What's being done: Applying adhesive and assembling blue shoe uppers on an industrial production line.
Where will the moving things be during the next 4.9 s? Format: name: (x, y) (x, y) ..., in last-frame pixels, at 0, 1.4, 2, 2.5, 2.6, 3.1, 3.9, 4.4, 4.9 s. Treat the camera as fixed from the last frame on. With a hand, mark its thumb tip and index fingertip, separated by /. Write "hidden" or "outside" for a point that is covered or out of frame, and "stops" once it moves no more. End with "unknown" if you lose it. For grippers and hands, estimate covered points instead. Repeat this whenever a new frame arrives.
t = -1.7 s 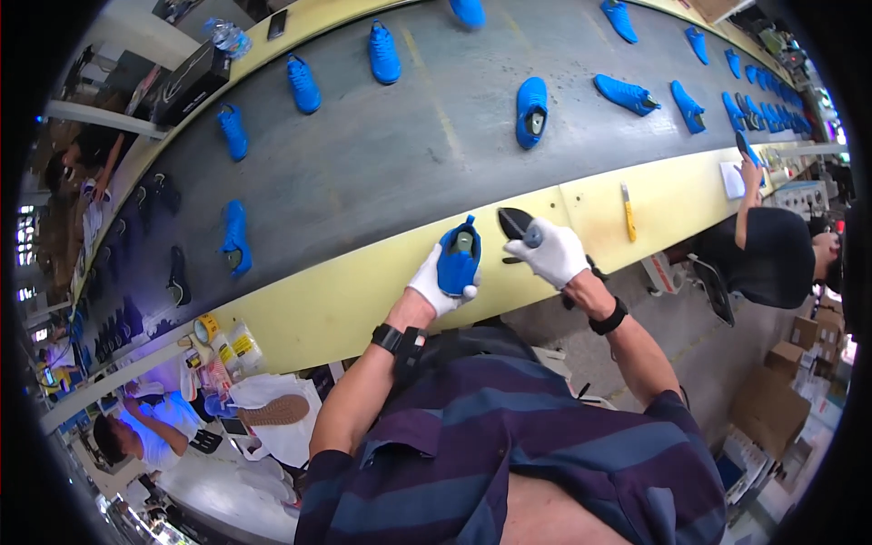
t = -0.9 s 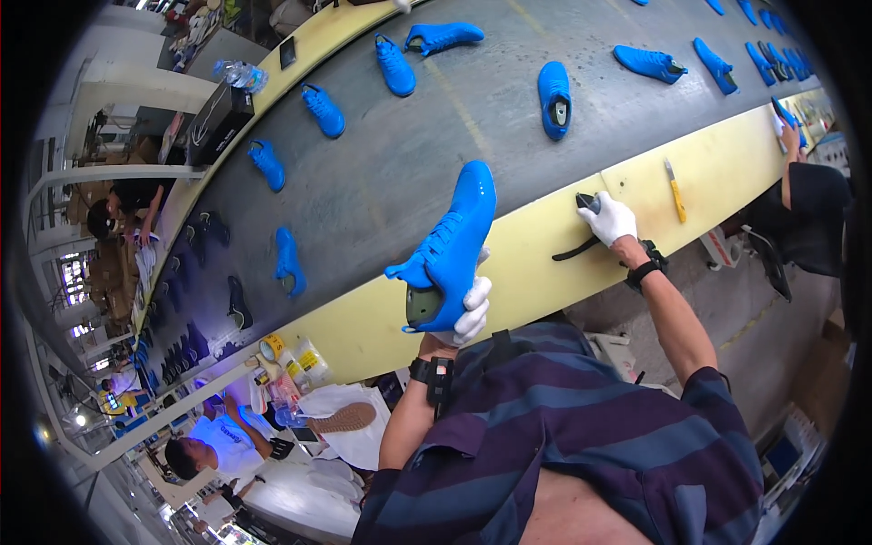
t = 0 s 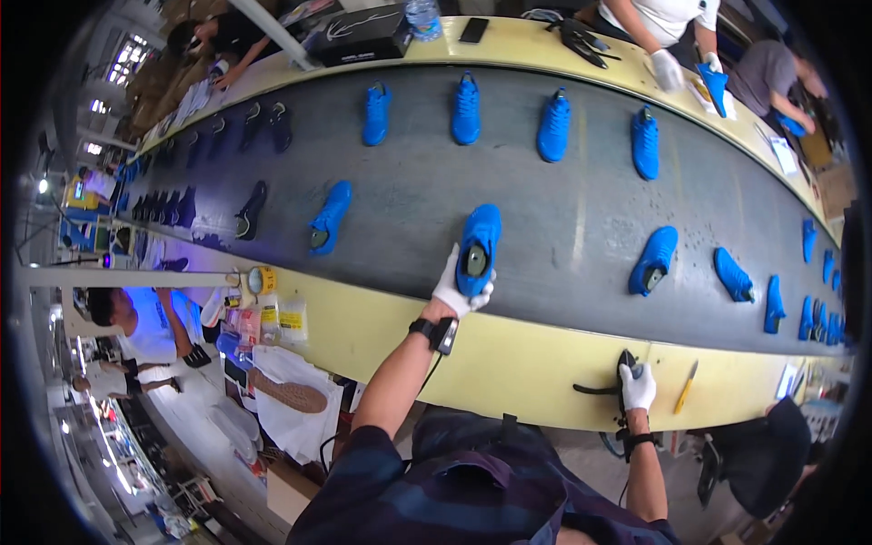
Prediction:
blue shoe upper on a last: (477, 251) (435, 239) stops
blue shoe upper on a last: (654, 260) (634, 261) (555, 346) (568, 344) (570, 341) (574, 337) (568, 342) (571, 341) (557, 333)
left hand: (453, 246)/(486, 264) (516, 356)/(495, 344) (543, 399)/(535, 343) (533, 361)/(539, 329) (531, 361)/(535, 334) (526, 363)/(525, 348) (533, 366)/(527, 341) (540, 365)/(532, 338) (524, 357)/(516, 330)
right hand: (624, 364)/(636, 369) (631, 258)/(634, 258) (541, 380)/(560, 360) (546, 366)/(555, 354) (541, 360)/(548, 348) (536, 356)/(539, 346) (548, 375)/(556, 359) (542, 394)/(548, 374) (683, 384)/(689, 386)

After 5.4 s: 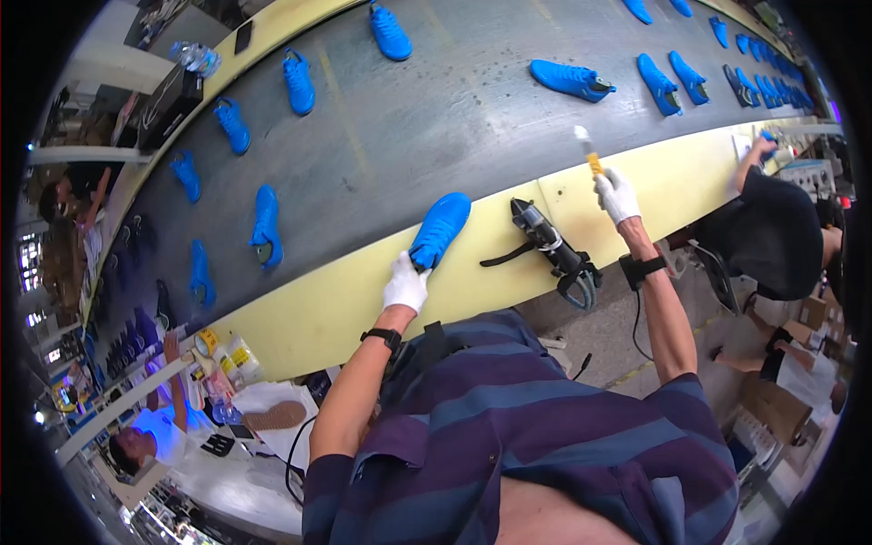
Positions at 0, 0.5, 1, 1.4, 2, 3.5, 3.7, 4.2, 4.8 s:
blue shoe upper on a last: (439, 230) (445, 228) (449, 228) (451, 228) (455, 231) (445, 227) (450, 224) (414, 274) (434, 255)
black handheld heat tool with hose: (549, 243) (549, 243) (549, 243) (549, 243) (549, 243) (549, 243) (549, 243) (549, 243) (532, 244)
yellow-handled knife: (590, 155) (459, 261) (456, 250) (449, 253) (447, 272) (605, 213) stops
left hand: (427, 269)/(405, 253) (432, 268)/(413, 254) (438, 269)/(415, 251) (440, 269)/(417, 251) (435, 273)/(418, 250) (430, 264)/(420, 243) (431, 271)/(426, 252) (391, 260)/(419, 269) (414, 236)/(449, 245)
right hand: (594, 183)/(593, 186) (473, 269)/(472, 254) (467, 255)/(468, 247) (466, 260)/(471, 256) (462, 277)/(467, 269) (414, 263)/(417, 258) (417, 266)/(419, 257) (424, 277)/(419, 268) (511, 248)/(527, 241)

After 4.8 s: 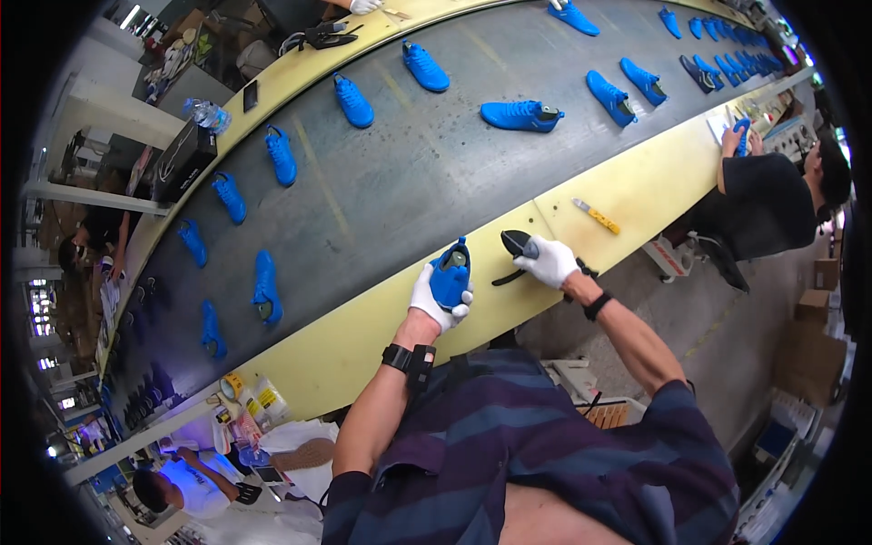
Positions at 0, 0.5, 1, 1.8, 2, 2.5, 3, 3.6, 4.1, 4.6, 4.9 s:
blue shoe upper on a last: (450, 275) (464, 271) (466, 272) (443, 283) (444, 282) (500, 289) (500, 287) (494, 287) (502, 286) stops
black handheld heat tool with hose: (537, 253) (512, 253) (517, 252) (556, 285) (562, 295) (582, 312) (571, 300) (560, 284) (560, 294) (550, 279) (557, 274)
left hand: (429, 261)/(462, 263) (445, 250)/(476, 258) (453, 250)/(481, 256) (440, 295)/(420, 292) (418, 283)/(418, 255) (474, 301)/(472, 281) (475, 272)/(472, 269) stops
right hand: (518, 259)/(532, 251) (489, 271)/(508, 260) (494, 271)/(517, 262) (539, 296)/(554, 286) (549, 305)/(562, 295) (574, 315)/(585, 316) (560, 304)/(567, 306) (554, 276)/(554, 290) (552, 285)/(557, 307) (539, 272)/(547, 286) (548, 260)/(553, 279)

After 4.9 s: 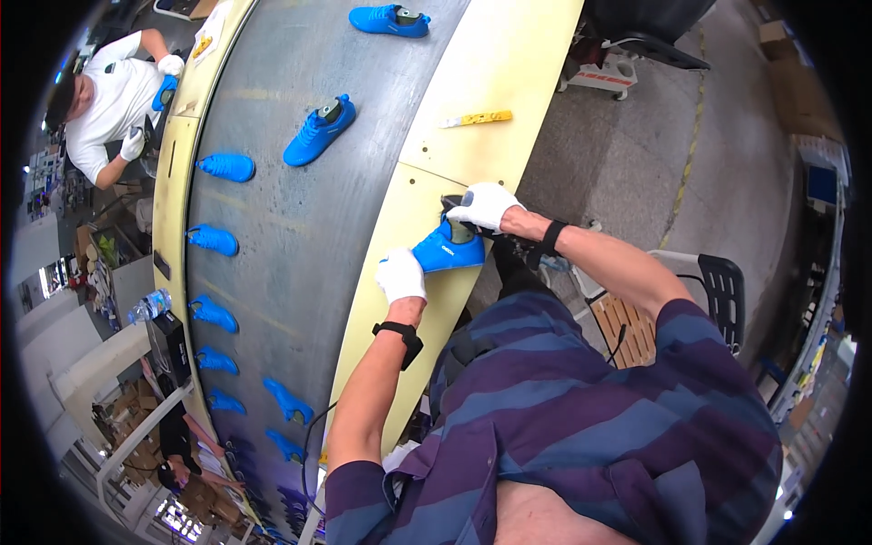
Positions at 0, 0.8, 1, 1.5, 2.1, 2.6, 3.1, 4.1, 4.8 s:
blue shoe upper on a last: (440, 251) (440, 250) (438, 254) (430, 268) (403, 288) (407, 304) (403, 310) (357, 344) (277, 357)
black handheld heat tool with hose: (474, 211) (479, 219) (455, 187) (469, 167) stops
left hand: (405, 261)/(404, 260) (404, 258)/(403, 259) (403, 262)/(401, 262) (409, 282)/(396, 267) (392, 295)/(433, 270) (388, 289)/(423, 285) (381, 306)/(417, 294) (348, 361)/(379, 337) (339, 374)/(346, 355)
right hand: (449, 214)/(473, 219) (457, 227)/(478, 229) (427, 205)/(441, 193) (470, 242)/(472, 225) (436, 308)/(446, 285) (432, 295)/(438, 295) (437, 310)/(441, 311) (438, 312)/(442, 307) (339, 158)/(332, 141)

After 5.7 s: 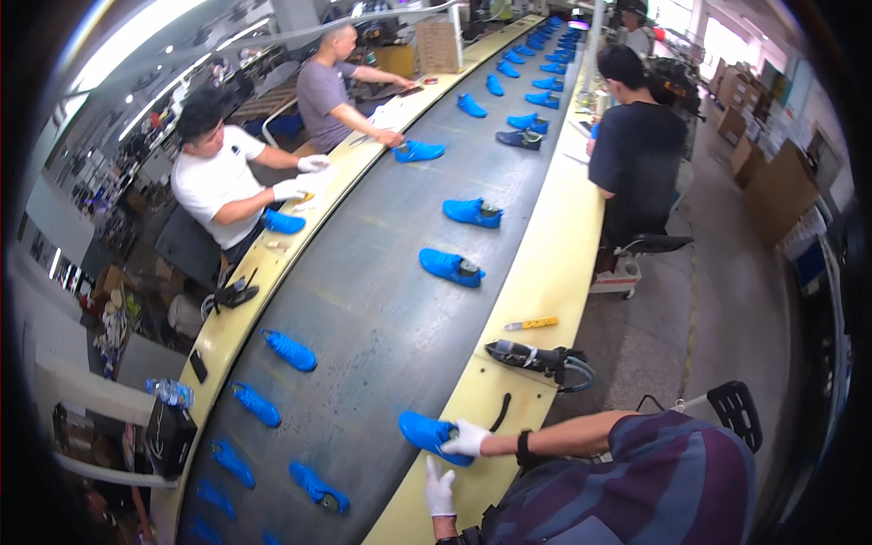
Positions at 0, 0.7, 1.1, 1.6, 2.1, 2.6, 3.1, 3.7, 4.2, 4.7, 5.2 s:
blue shoe upper on a last: (435, 436) (452, 442) (452, 435) (451, 431) (453, 434) (453, 440) (451, 449) (468, 456) (461, 479) (467, 465) (470, 447)
black handheld heat tool with hose: (531, 360) (531, 360) (531, 360) (531, 360) (531, 360) (531, 360) (531, 360) (531, 360) (531, 360) (522, 355) (513, 431)
left hand: (449, 470)/(431, 458) (464, 473)/(435, 465) (457, 466)/(442, 460) (458, 463)/(446, 464) (458, 463)/(449, 463) (460, 466)/(446, 465) (471, 476)/(431, 463) (475, 462)/(467, 463) (442, 482)/(470, 472) (444, 458)/(468, 450) (450, 436)/(473, 425)
right hand: (441, 448)/(447, 434) (466, 476)/(467, 462) (449, 475)/(445, 464) (444, 467)/(450, 460) (450, 470)/(451, 463) (448, 476)/(449, 470) (501, 467)/(494, 461) (478, 448)/(483, 452) (484, 437)/(484, 434) (505, 362)/(506, 340) (508, 461)/(512, 437)

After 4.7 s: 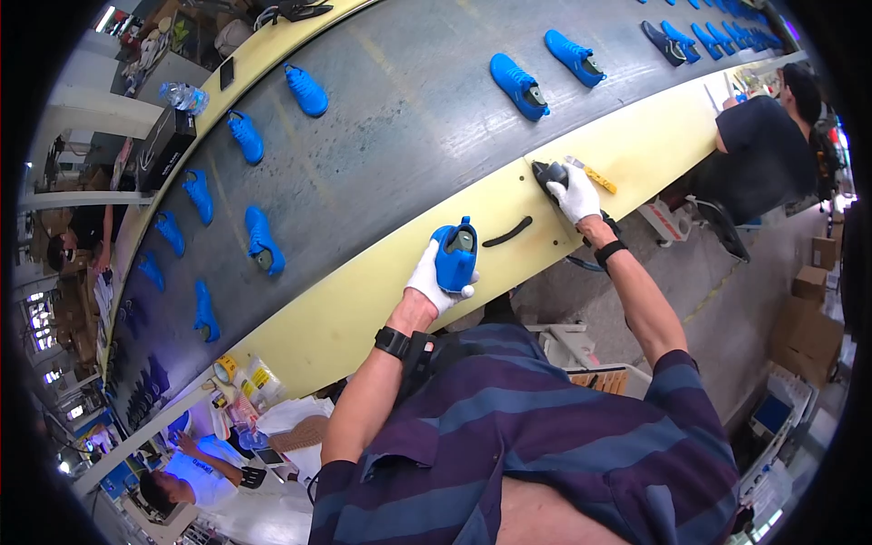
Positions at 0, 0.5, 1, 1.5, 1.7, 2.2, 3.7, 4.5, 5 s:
blue shoe upper on a last: (455, 255) (469, 238) (480, 242) (457, 230) (450, 231) (457, 230) (459, 227) (418, 227) (385, 225)
black handheld heat tool with hose: (568, 191) (530, 244) (536, 231) (569, 237) (563, 243) (539, 249) (541, 241) (565, 195) (555, 193)
left hand: (436, 234)/(465, 241) (456, 214)/(485, 218) (463, 217)/(488, 227) (436, 203)/(468, 222) (430, 205)/(460, 225) (441, 211)/(465, 228) (440, 218)/(476, 222) (367, 252)/(437, 256) (344, 268)/(424, 258)
right hand: (550, 183)/(564, 165) (510, 269)/(528, 248) (517, 250)/(540, 238) (550, 237)/(569, 238) (547, 247)/(565, 246) (519, 271)/(539, 251) (525, 262)/(534, 231) (546, 191)/(559, 183) (539, 177)/(553, 177)

